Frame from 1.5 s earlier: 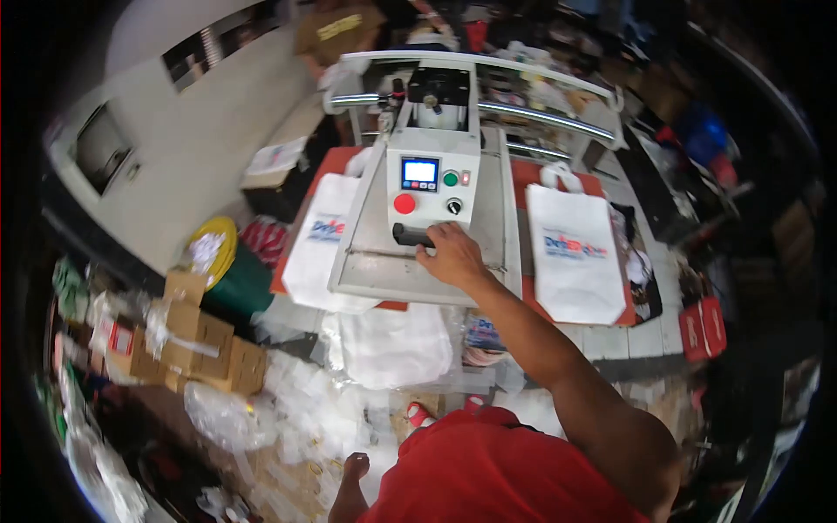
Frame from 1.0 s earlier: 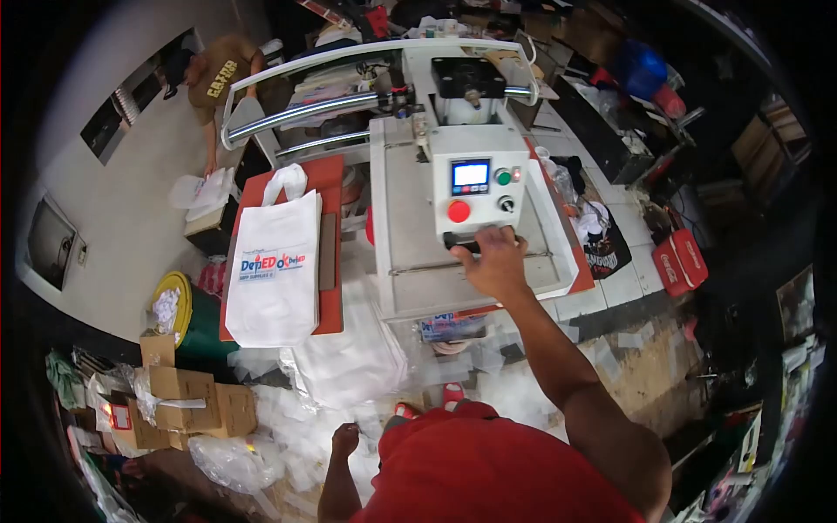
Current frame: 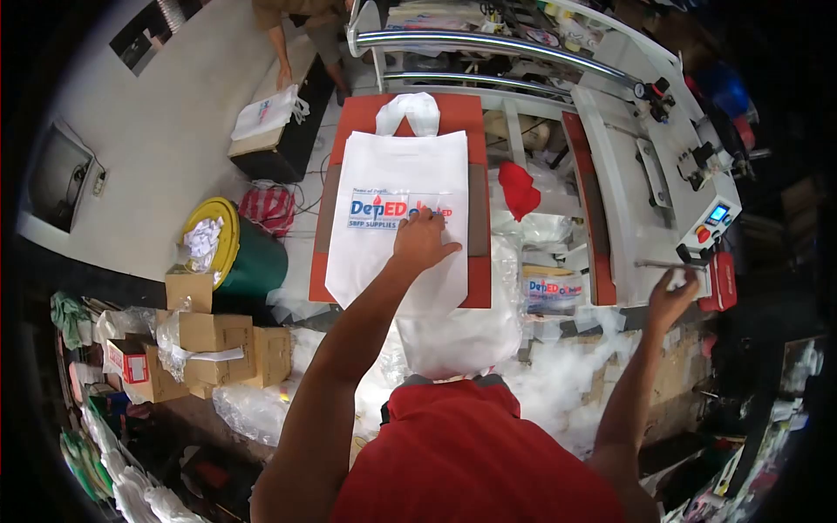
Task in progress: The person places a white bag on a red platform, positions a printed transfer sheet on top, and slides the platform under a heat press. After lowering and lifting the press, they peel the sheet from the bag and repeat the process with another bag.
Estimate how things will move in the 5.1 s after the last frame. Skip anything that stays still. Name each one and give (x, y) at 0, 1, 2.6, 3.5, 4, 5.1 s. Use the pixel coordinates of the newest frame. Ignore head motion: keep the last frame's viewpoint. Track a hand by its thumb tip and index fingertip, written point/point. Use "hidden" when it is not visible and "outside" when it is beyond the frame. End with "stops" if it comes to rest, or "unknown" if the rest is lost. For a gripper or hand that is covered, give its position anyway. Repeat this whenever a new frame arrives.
white tote bag: hidden (455, 342) (475, 397) (396, 199) (403, 223) (404, 220)
printed transfer sheet: (399, 211) (349, 445) hidden hidden hidden hidden
left hand: (450, 236)/(439, 222) (359, 423)/(356, 430) (413, 411)/(403, 387) (321, 208)/(324, 185) (333, 248)/(329, 224) (384, 435)/(379, 432)
right hand: (669, 265)/(682, 264) (494, 309)/(514, 305) (526, 434)/(529, 407) (461, 196)/(462, 189) (455, 250)/(462, 233) (528, 275)/(541, 275)

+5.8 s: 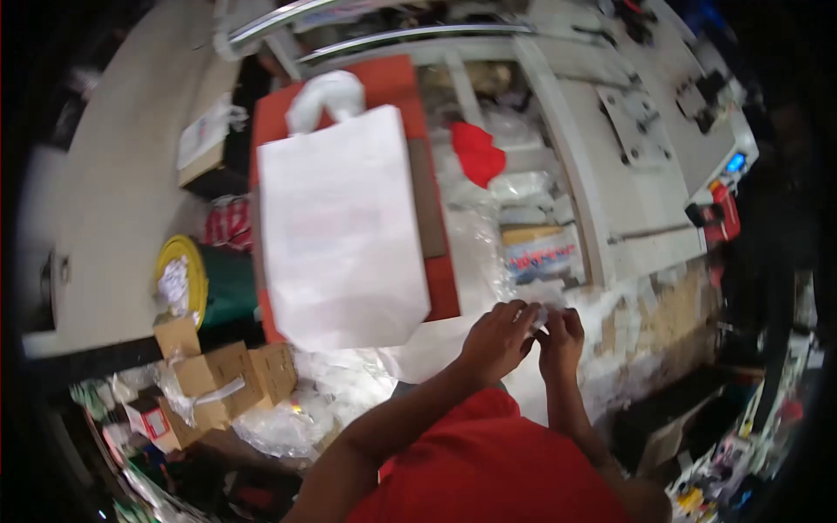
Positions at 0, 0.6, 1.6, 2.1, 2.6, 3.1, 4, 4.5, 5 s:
white heat press head with control box: (647, 150) (647, 150) (647, 150) (647, 150) (647, 150) (647, 150) (625, 149) (413, 167) (293, 193)
printed transfer sheet: (541, 314) (303, 248) (307, 238) (309, 235) (309, 244) (309, 244) (309, 244) (309, 244) hidden
left hand: (527, 336)/(531, 303) (272, 240)/(262, 230) (294, 282)/(278, 257) unknown
right hand: (549, 309)/(548, 303) (370, 271)/(371, 243) (378, 266)/(381, 229) (378, 267)/(380, 230) (381, 262)/(392, 219) (681, 239)/(693, 235) (634, 224)/(653, 230) (459, 289)/(457, 267) (330, 327)/(306, 296)

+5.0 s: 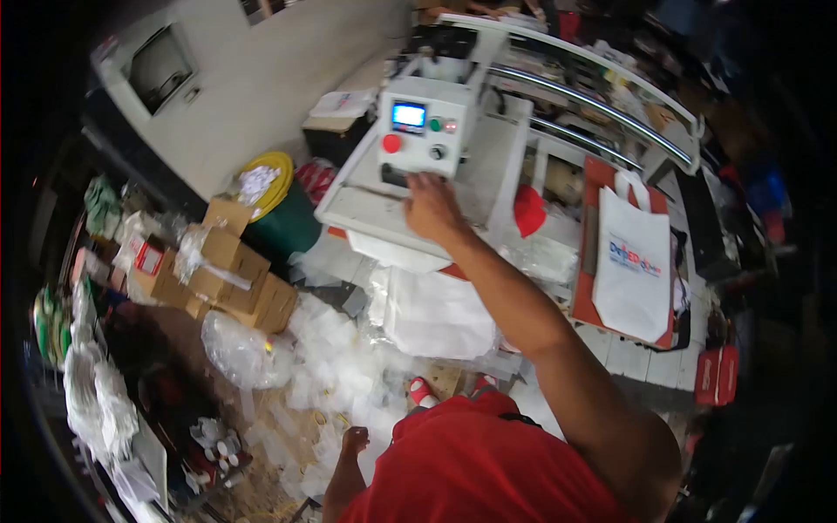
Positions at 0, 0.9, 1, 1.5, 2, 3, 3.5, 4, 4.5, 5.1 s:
white tote bag: hidden hidden hidden hidden (443, 307) (703, 175) (628, 268) stops
printed transfer sheet: (636, 259) (654, 256) (651, 258) (620, 369) hidden hidden hidden hidden hidden hidden
left hand: (367, 429)/(368, 432) (452, 424)/(450, 429) (442, 430)/(441, 432) (437, 413)/(438, 413) (411, 446)/(411, 448) (649, 185)/(654, 157) (607, 267)/(610, 249) (571, 294)/(569, 280) (444, 456)/(440, 456) (458, 427)/(454, 423)
right hand: (410, 198)/(412, 175) (618, 254)/(622, 252) (646, 254)/(648, 253) (605, 383)/(609, 384) (477, 303)/(495, 301) (761, 254)/(764, 245) (669, 295)/(671, 286) (683, 335)/(680, 333) (526, 323)/(532, 307) (533, 309)/(534, 298)

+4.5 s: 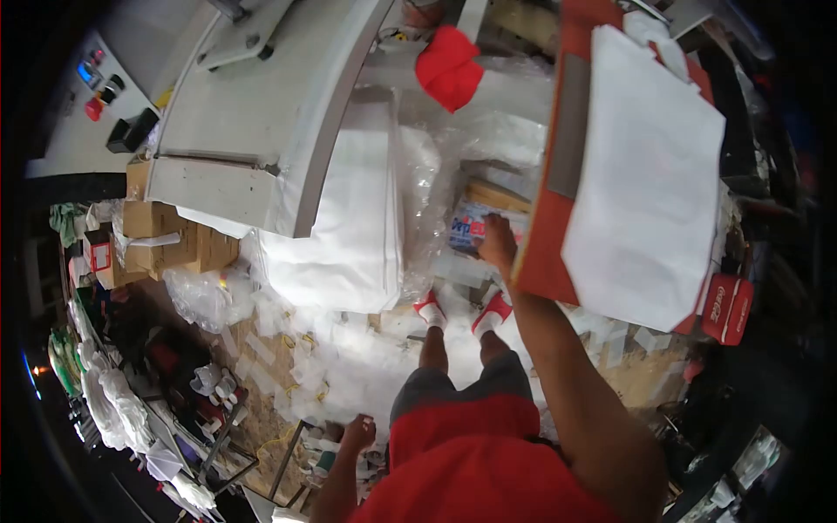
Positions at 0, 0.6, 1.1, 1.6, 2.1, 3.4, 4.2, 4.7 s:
printed transfer sheet: (481, 230) (488, 228) (483, 238) (528, 382) (681, 182) (699, 190) (711, 198) (733, 237)
left hand: (372, 419)/(369, 416) (378, 391)/(377, 382) (428, 346)/(429, 332) (516, 365)/(516, 350) (636, 146)/(628, 132) (608, 204)/(627, 163) (616, 203)/(635, 167) (384, 370)/(384, 363)
right hand: (477, 237)/(485, 215) (488, 216)/(490, 200) (510, 224)/(508, 215) (546, 364)/(548, 350) (749, 291)/(754, 281) (697, 243)/(709, 218) (705, 242)/(718, 220) (688, 232)/(695, 211)

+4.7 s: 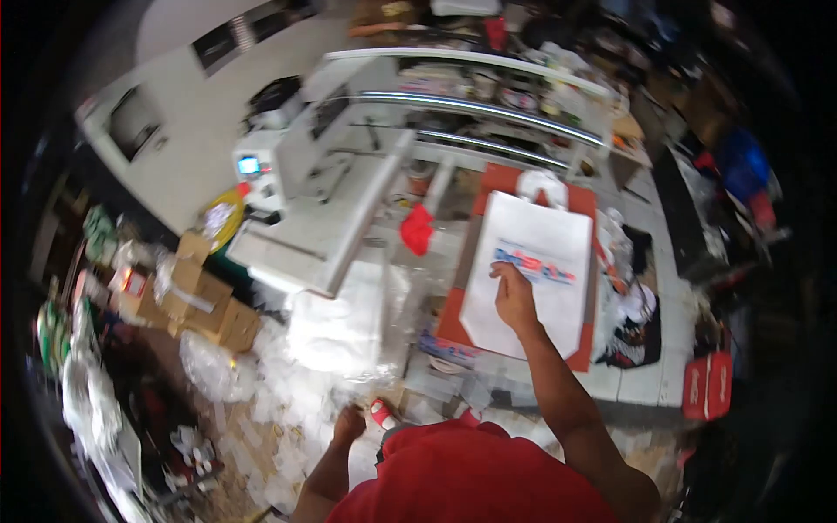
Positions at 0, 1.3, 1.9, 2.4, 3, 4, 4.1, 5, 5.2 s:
white heat press head with control box: (303, 190) (436, 230) (517, 234) (491, 223) stops
white tote bag: hidden hidden hidden hidden hidden (351, 359) (354, 357) (345, 331) (332, 317)
printed transfer sheet: hidden (300, 217) (300, 217) (291, 212) hidden (236, 248) (217, 316) hidden hidden
left hand: (358, 413)/(359, 409) (291, 394)/(293, 392) (307, 372)/(308, 373) (306, 242)/(306, 231) (256, 219)/(255, 221) (223, 270)/(219, 276) (223, 333)/(218, 336) (279, 319)/(302, 327) (253, 255)/(278, 239)
right hand: (500, 277)/(496, 265) (382, 258)/(406, 253) (496, 277)/(513, 285) (382, 329)/(382, 324) (335, 273)/(339, 270) (364, 324)/(388, 323) (375, 325)/(391, 325) (336, 300)/(376, 279) (300, 212)/(331, 191)

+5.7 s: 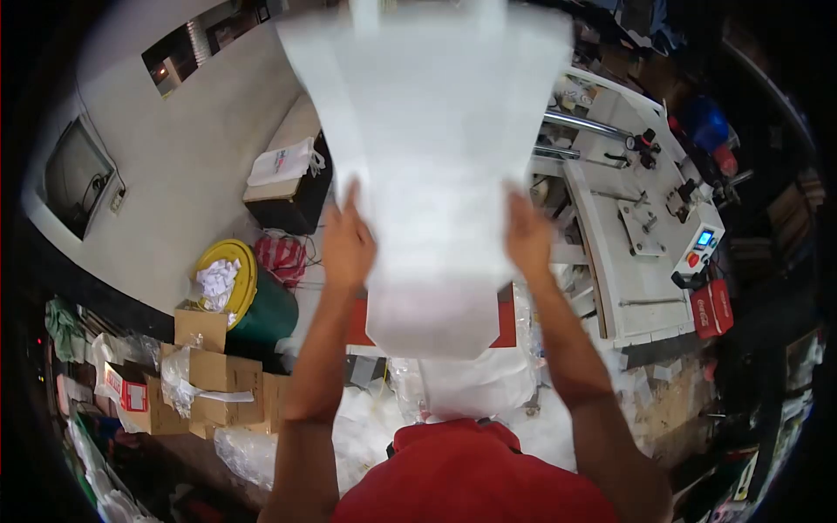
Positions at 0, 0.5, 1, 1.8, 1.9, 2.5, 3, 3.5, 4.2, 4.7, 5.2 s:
white tote bag: (432, 150) (434, 273) stops
printed transfer sheet: hidden hidden hidden (560, 335) (560, 335) (560, 335) (558, 335) (567, 331) (439, 253) (433, 255) (431, 259)
left hand: (355, 218)/(352, 180) (380, 291)/(377, 269) (367, 294)/(364, 274) (423, 458)/(417, 456) (434, 443)/(429, 443) (430, 442)/(425, 442) (446, 440)/(441, 440) (499, 421)/(502, 410) (390, 254)/(385, 248) (388, 275)/(386, 260) (389, 279)/(386, 260)
right hand: (514, 206)/(508, 192) (484, 284)/(486, 270) (508, 283)/(510, 270) (539, 344)/(537, 325) (538, 338)/(538, 324) (541, 332)/(535, 318) (542, 337)/(535, 326) (564, 346)/(561, 341) (491, 267)/(496, 249) (466, 287)/(470, 270) (466, 287)/(469, 271)

